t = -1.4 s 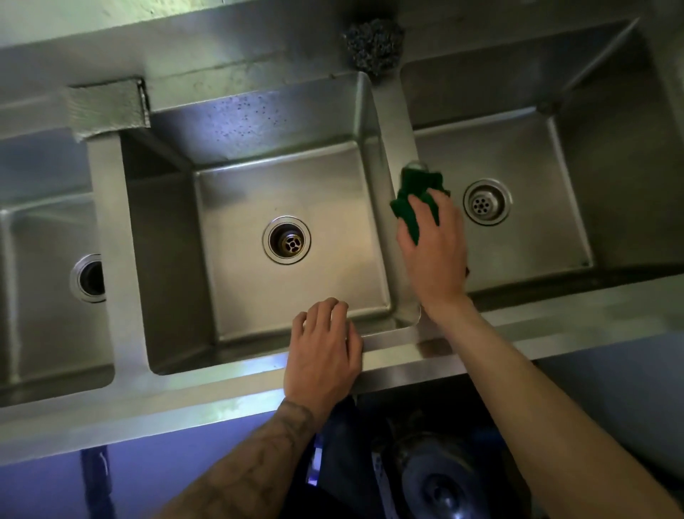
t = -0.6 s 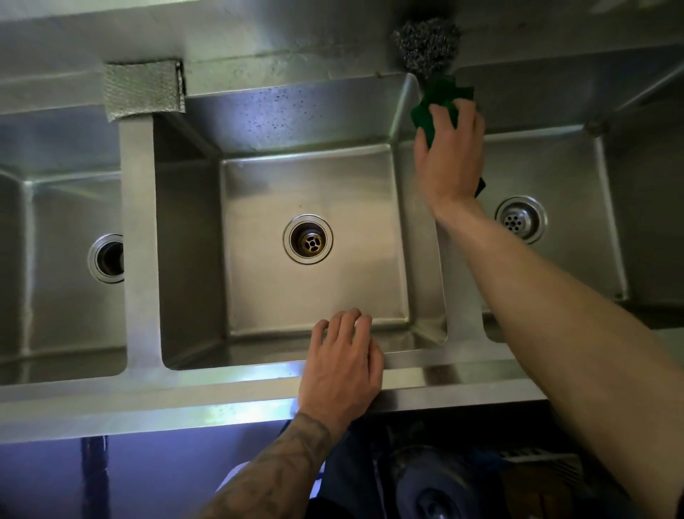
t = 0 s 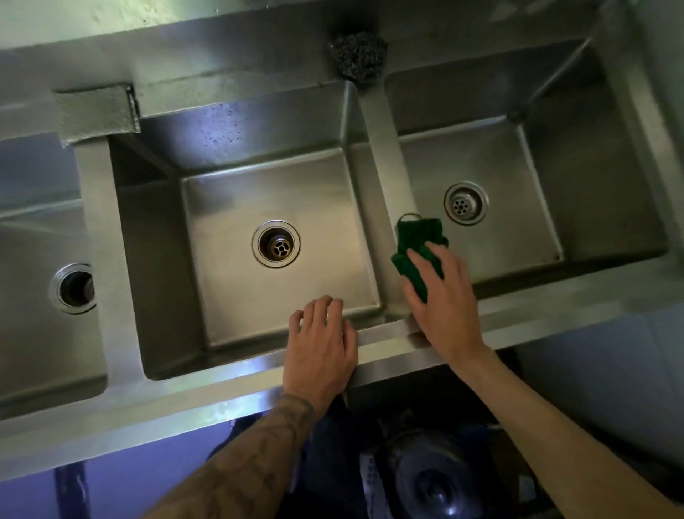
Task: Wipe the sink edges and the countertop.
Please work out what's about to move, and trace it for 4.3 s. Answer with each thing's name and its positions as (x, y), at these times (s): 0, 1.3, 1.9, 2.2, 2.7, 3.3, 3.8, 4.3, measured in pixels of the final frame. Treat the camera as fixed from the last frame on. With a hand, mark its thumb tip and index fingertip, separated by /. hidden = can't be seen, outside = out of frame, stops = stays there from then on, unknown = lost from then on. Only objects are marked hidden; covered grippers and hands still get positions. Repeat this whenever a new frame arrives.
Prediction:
green rag: (419, 248) (369, 327) (209, 369) (190, 374) (107, 342) (88, 257) (80, 216) (77, 171)
left hand: (344, 325)/(339, 309) (222, 367)/(226, 352) (92, 390)/(90, 366) (39, 401)/(44, 378) (48, 401)/(56, 381) (55, 399)/(61, 383) stops
right hand: (408, 282)/(414, 255) (345, 338)/(363, 325) (179, 388)/(196, 366) (170, 400)/(187, 377) (94, 373)/(100, 346) (76, 280)/(92, 256) (71, 241)/(86, 220) (68, 195)/(86, 172)

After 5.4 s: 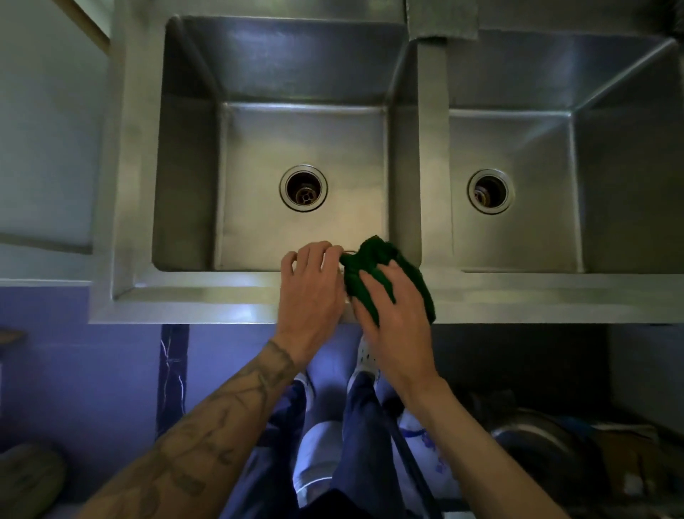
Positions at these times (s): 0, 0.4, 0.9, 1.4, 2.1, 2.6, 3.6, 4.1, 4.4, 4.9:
green rag: (383, 270) (335, 271) (292, 267) (234, 270) (131, 250) (139, 205) (153, 92) (154, 59) (156, 43) (139, 175)
left hand: (327, 268)/(334, 257) (259, 269)/(259, 259) (236, 263)/(246, 256) (255, 280)/(222, 266) (131, 259)/(97, 253) (142, 216)/(112, 216) (156, 101)/(131, 86) (154, 63)/(133, 45) (154, 44)/(130, 22) (136, 184)/(117, 173)
right hand: (361, 300)/(368, 272) (317, 292)/(328, 270) (271, 282)/(282, 264) (294, 261)/(293, 240) (195, 264)/(216, 266) (196, 263)/(215, 269) (195, 265)/(215, 272) stops

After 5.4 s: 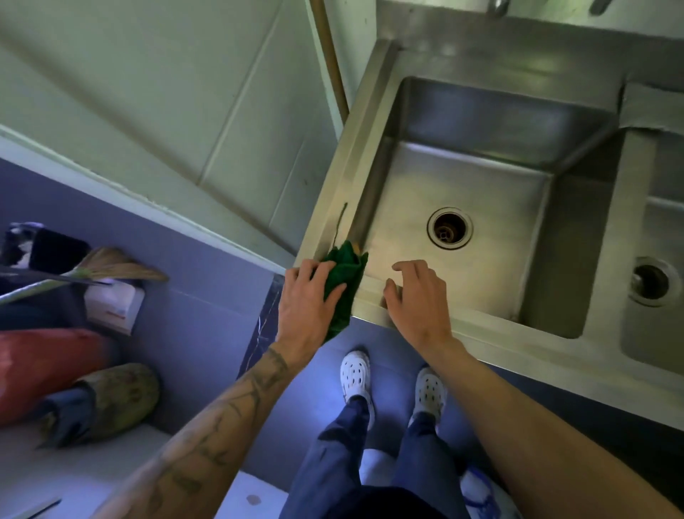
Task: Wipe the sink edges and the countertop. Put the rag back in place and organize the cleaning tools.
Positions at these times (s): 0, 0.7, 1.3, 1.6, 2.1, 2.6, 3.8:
green rag: (342, 278) (533, 310) outside outside outside outside outside
left hand: (341, 285)/(330, 268) (605, 337)/(607, 308) outside outside outside outside outside
right hand: (393, 285)/(396, 271) (669, 379)/(681, 354) outside outside unknown

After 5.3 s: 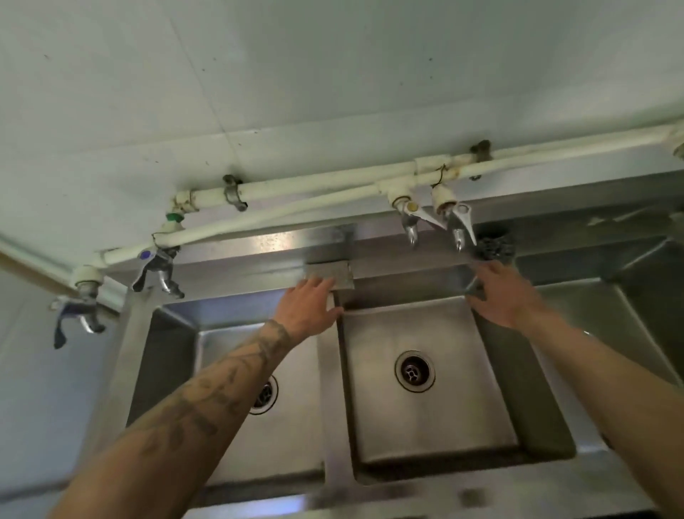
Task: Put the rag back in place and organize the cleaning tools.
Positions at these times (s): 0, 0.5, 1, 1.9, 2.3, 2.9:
silver scouring pad: (329, 275) (330, 276) (337, 274) (474, 429) outside outside
steel wool scrubber: (494, 246) hidden hidden (580, 514) outside outside
left hand: (342, 307)/(332, 277) (348, 293)/(341, 266) (337, 280)/(336, 275) (460, 423)/(453, 428) outside outside
right hand: (465, 296)/(470, 268) (486, 265)/(490, 241) (468, 277)/(468, 252) outside/(585, 504) outside unknown

